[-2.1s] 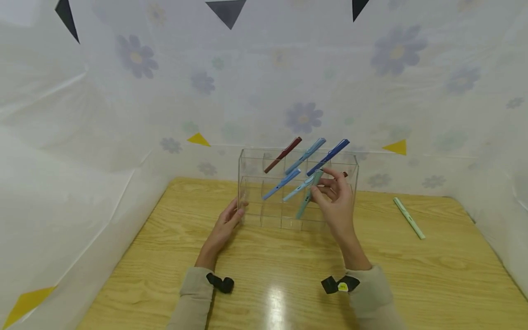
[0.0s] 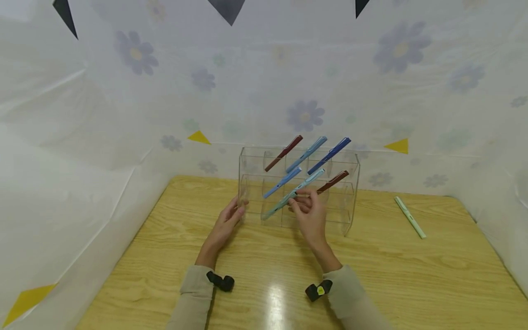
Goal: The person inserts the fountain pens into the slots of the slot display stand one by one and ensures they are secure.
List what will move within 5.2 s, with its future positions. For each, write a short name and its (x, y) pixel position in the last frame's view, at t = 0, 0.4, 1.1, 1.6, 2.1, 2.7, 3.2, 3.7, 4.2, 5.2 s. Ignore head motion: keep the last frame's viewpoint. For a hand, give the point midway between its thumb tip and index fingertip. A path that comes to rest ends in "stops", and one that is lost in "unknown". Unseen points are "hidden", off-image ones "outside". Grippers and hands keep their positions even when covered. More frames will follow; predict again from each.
right hand: (295, 197) (294, 198) (296, 200) (309, 196) (338, 186) (376, 180) (396, 185) (408, 194) (415, 206) (419, 215)

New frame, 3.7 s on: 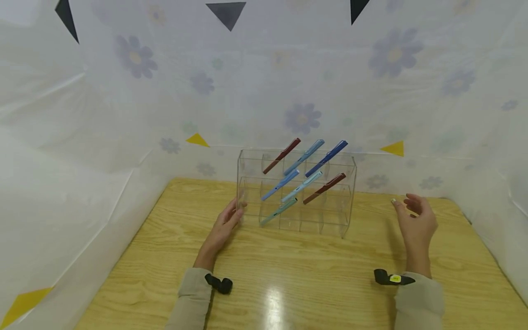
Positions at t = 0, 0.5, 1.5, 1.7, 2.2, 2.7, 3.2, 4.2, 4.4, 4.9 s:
pale mint green fountain pen: (406, 219) (406, 219) (407, 214) (407, 210) (405, 198) (401, 187) (390, 185) (348, 193) (337, 193) (318, 195)
right hand: (404, 196) (410, 208) (415, 216) (414, 210) (406, 196) (402, 187) (394, 180) (360, 177) (353, 179) (335, 185)

